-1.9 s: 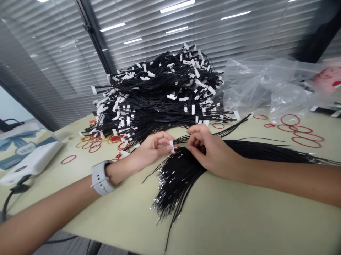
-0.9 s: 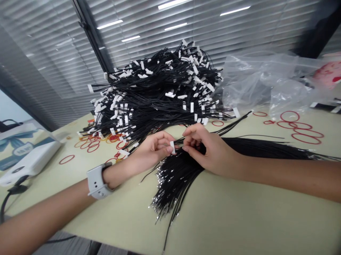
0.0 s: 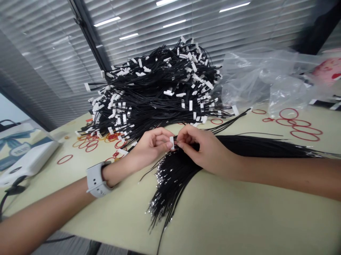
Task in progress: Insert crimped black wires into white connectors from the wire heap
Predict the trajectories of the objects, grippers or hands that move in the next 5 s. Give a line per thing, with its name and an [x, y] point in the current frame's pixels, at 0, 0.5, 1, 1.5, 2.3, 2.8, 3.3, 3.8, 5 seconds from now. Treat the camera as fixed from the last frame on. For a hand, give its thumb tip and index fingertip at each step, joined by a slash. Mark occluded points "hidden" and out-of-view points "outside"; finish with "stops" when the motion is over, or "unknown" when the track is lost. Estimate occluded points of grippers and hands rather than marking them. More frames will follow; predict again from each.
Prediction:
white connector with black wires: [172, 143] [170, 144] [168, 143] [169, 143] [172, 148] [168, 142] [167, 143] [167, 142] [166, 139]
crimped black wire: hidden hidden hidden hidden hidden hidden [177, 148] [176, 144] [176, 140]
left hand: [176, 145]/[175, 139] [174, 145]/[173, 141] [171, 145]/[170, 140] [172, 144]/[171, 139] [174, 149]/[173, 144] [171, 144]/[170, 138] [170, 146]/[169, 140] [171, 145]/[170, 139] [169, 142]/[168, 136]
right hand: [183, 145]/[180, 145] [185, 148]/[180, 141] [182, 148]/[181, 150] [188, 148]/[182, 150] [187, 150]/[178, 153] [177, 191]/[173, 190] [182, 150]/[183, 153] [182, 144]/[182, 148] [183, 139]/[184, 145]

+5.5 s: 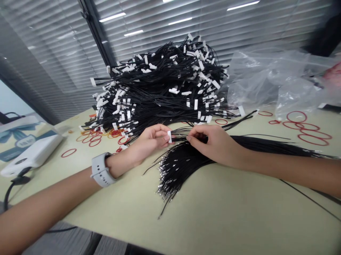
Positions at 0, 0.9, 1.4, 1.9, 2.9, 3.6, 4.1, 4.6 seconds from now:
white connector with black wires: [169, 137] [170, 137] [170, 137] [170, 139] [173, 143] stops
left hand: [173, 137]/[172, 134] [173, 139]/[171, 134] [175, 138]/[174, 133] [173, 140]/[173, 135] [177, 143]/[177, 140] [178, 145]/[179, 142] stops
right hand: [190, 138]/[191, 144] [189, 138]/[190, 145] [190, 138]/[190, 146] [189, 139]/[190, 146] [187, 145]/[188, 149] stops

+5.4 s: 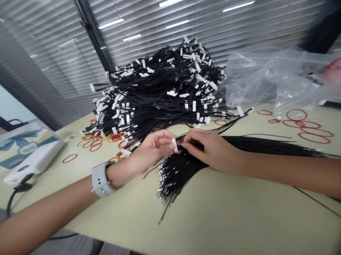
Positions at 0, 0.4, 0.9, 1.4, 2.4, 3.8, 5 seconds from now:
white connector with black wires: [175, 145] [171, 140] [169, 141] [171, 143] [172, 142] [173, 144] [176, 147]
crimped black wire: hidden [181, 132] [176, 123] [177, 142] [179, 141] [178, 144] [180, 146]
left hand: [177, 147]/[176, 140] [174, 140]/[173, 137] [173, 142]/[172, 138] [175, 145]/[175, 140] [175, 145]/[174, 139] [176, 145]/[175, 141] [179, 148]/[177, 146]
right hand: [185, 146]/[188, 149] [187, 132]/[190, 136] [186, 120]/[183, 124] [183, 140]/[183, 144] [185, 140]/[185, 146] [182, 144]/[179, 142] [184, 146]/[179, 144]

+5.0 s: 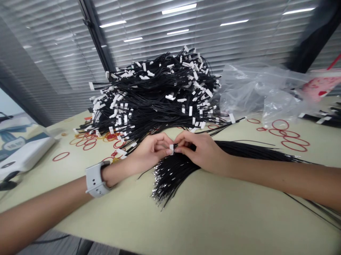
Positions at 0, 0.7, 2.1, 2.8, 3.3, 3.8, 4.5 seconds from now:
white connector with black wires: [172, 149] [169, 142] [169, 145] [169, 147] [170, 147] [170, 143] [167, 143]
crimped black wire: hidden hidden hidden hidden hidden [178, 141] [179, 149]
left hand: [174, 151]/[173, 148] [172, 144]/[172, 140] [171, 147]/[170, 142] [173, 148]/[171, 143] [173, 149]/[173, 144] [172, 145]/[171, 140] [170, 145]/[170, 141]
right hand: [179, 148]/[175, 146] [179, 144]/[179, 147] [180, 143]/[182, 148] [178, 146]/[181, 150] [179, 147]/[182, 150] [186, 140]/[184, 144] [186, 149]/[183, 150]

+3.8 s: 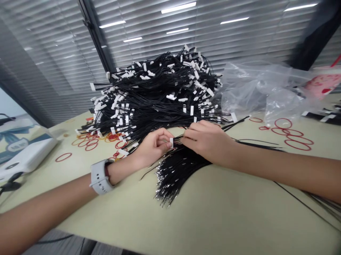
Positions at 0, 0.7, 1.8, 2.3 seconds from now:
crimped black wire: [180, 141] [181, 149] [177, 146] [178, 148]
left hand: [173, 145]/[173, 140] [171, 145]/[171, 140] [176, 148]/[175, 143] [176, 151]/[176, 147]
right hand: [188, 139]/[186, 144] [187, 149]/[185, 149] [183, 146]/[183, 151] [182, 148]/[183, 152]

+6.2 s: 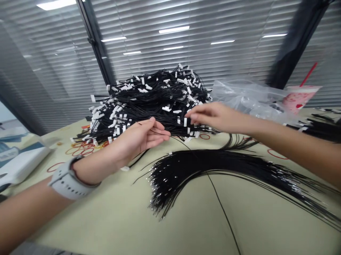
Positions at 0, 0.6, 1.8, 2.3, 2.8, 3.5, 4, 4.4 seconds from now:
crimped black wire: [212, 184] [289, 139] [251, 192] hidden hidden hidden hidden hidden
left hand: [158, 116]/[166, 128] [174, 145]/[177, 146] [171, 152]/[171, 137] [171, 153]/[173, 153] [175, 153]/[176, 153] [171, 149]/[170, 153] stops
right hand: [190, 118]/[186, 120] [213, 136]/[205, 134] [188, 155]/[187, 157] unknown

